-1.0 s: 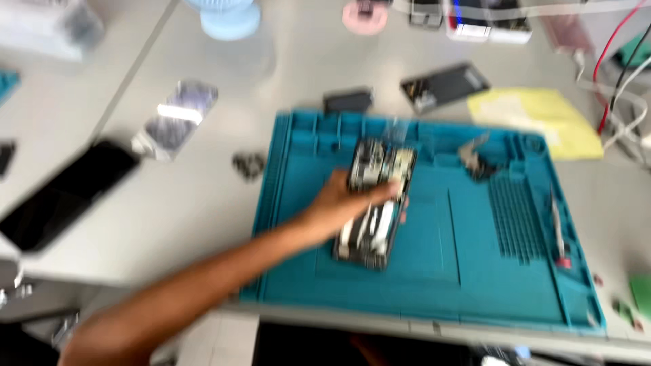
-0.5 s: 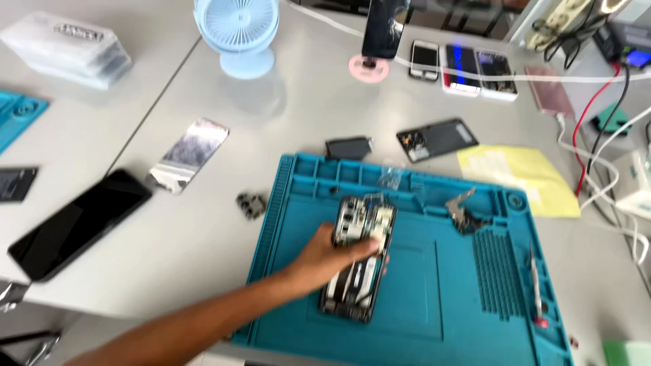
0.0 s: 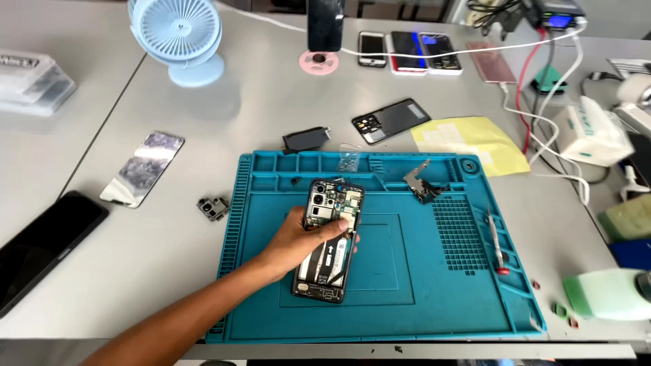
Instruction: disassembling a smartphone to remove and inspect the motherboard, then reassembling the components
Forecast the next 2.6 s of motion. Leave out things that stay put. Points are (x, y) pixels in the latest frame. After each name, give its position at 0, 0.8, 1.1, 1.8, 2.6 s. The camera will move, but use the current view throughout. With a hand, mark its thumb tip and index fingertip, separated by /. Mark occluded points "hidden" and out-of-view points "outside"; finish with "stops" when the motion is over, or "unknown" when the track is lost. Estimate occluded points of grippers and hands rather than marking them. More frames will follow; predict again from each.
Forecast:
opened smartphone with exposed internals: (329, 240) (354, 241) (357, 241) (361, 248) (362, 255)
black motherboard cover with flex cable: (424, 186) (424, 186) (413, 189) (429, 198) (428, 265)
left hand: (347, 223)/(352, 223) (323, 184)/(386, 189) (337, 187)/(381, 192) (350, 200)/(348, 193) (349, 215)/(348, 200)
right hand: outside/(329, 358) (414, 281)/(396, 266) (399, 211)/(410, 187) (424, 207)/(410, 197) (416, 277)/(417, 263)

